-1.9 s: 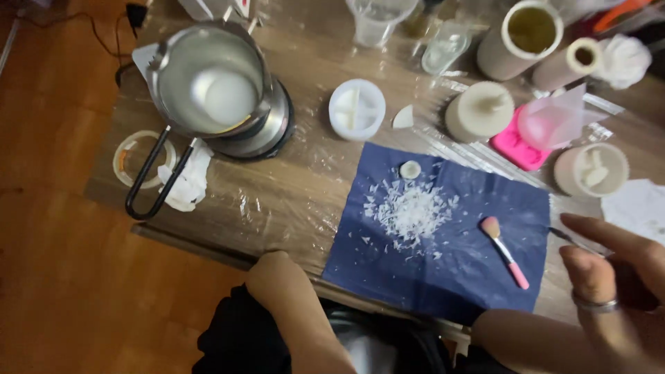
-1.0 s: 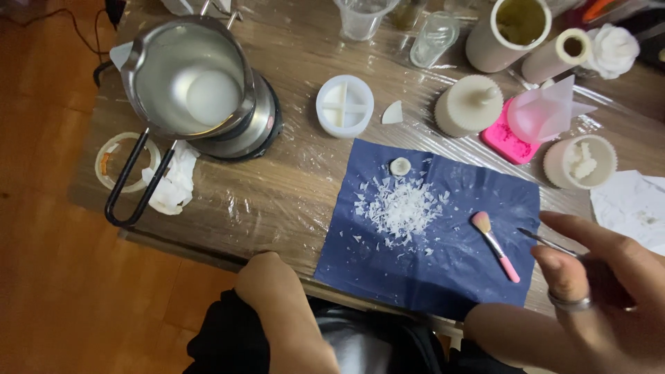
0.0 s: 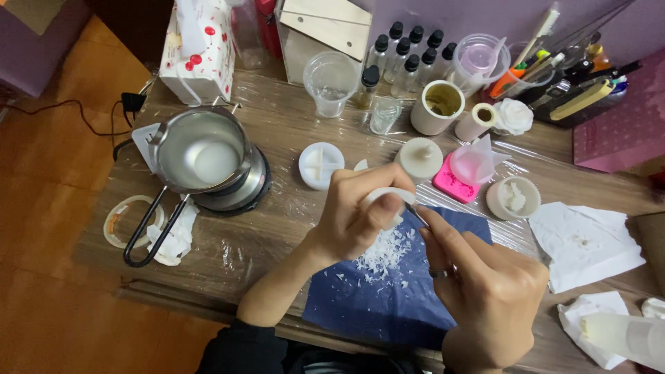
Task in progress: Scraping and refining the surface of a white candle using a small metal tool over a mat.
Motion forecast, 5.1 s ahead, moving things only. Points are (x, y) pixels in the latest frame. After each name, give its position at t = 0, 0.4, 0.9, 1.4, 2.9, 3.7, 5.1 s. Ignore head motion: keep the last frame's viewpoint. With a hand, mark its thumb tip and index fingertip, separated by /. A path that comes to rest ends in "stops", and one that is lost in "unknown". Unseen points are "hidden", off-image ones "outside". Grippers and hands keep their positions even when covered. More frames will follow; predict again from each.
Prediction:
white candle: (389, 204) (392, 203) (387, 214) (379, 191) (391, 202) (377, 193) (384, 192)
thin metal carving tool: (418, 215) (420, 213) (410, 222) (421, 216) (412, 209) (412, 214) (406, 201)
left hand: (396, 197)/(405, 208) (382, 182)/(408, 199) (377, 188)/(405, 220) (363, 157)/(400, 202) (371, 173)/(406, 193) (354, 166)/(391, 180) (365, 160)/(392, 182)
right hand: (433, 223)/(425, 208) (437, 223)/(433, 201) (429, 232)/(417, 214) (436, 227)/(427, 203) (428, 227)/(416, 201) (431, 227)/(423, 203) (425, 214)/(414, 193)

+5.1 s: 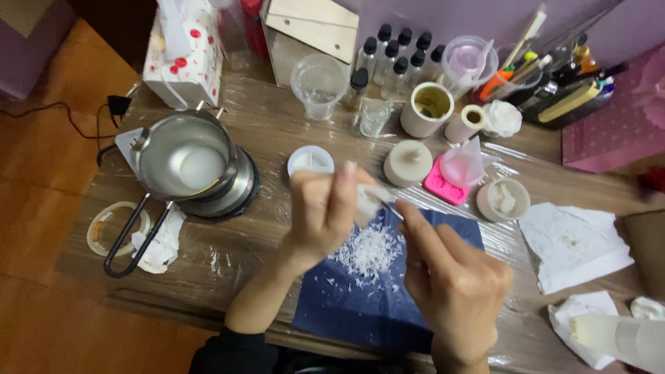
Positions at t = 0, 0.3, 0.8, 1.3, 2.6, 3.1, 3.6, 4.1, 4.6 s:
white candle: (370, 203) (368, 201) (369, 219) (365, 222) (370, 239) (368, 253) (375, 250) (377, 255) (384, 259)
thin metal carving tool: (393, 211) (397, 206) (399, 222) (391, 225) (395, 239) (385, 253) (404, 248) (399, 249) (394, 252)
left hand: (349, 171)/(378, 191) (357, 173)/(373, 196) (358, 196)/(387, 223) (360, 184)/(381, 233) (359, 216)/(385, 232) (368, 231)/(380, 248) (367, 244)/(383, 239) (362, 248)/(383, 244) (376, 242)/(389, 243)
right hand: (412, 224)/(402, 203) (416, 217)/(407, 199) (429, 231)/(408, 210) (437, 242)/(404, 214) (421, 239)/(403, 223) (410, 261)/(393, 241) (423, 249)/(409, 232) (417, 256)/(399, 243) (416, 253)/(400, 240)

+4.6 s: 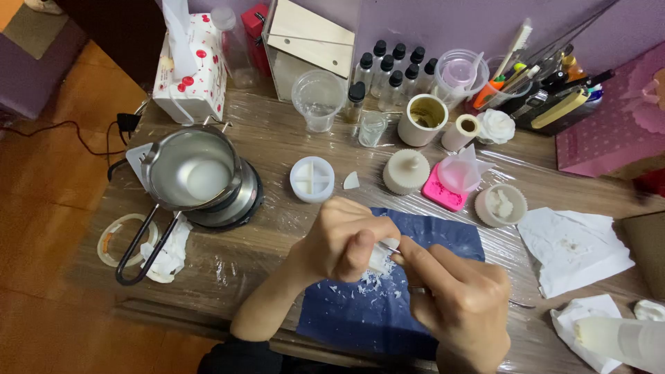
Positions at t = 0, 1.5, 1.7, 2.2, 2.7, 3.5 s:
white candle: (381, 255) (368, 241) (368, 242) (370, 244) (370, 249) (375, 250)
left hand: (372, 237)/(387, 241) (360, 219)/(378, 236) (360, 219)/(379, 236) (365, 221)/(380, 238) (365, 221)/(381, 246) (370, 227)/(387, 245)

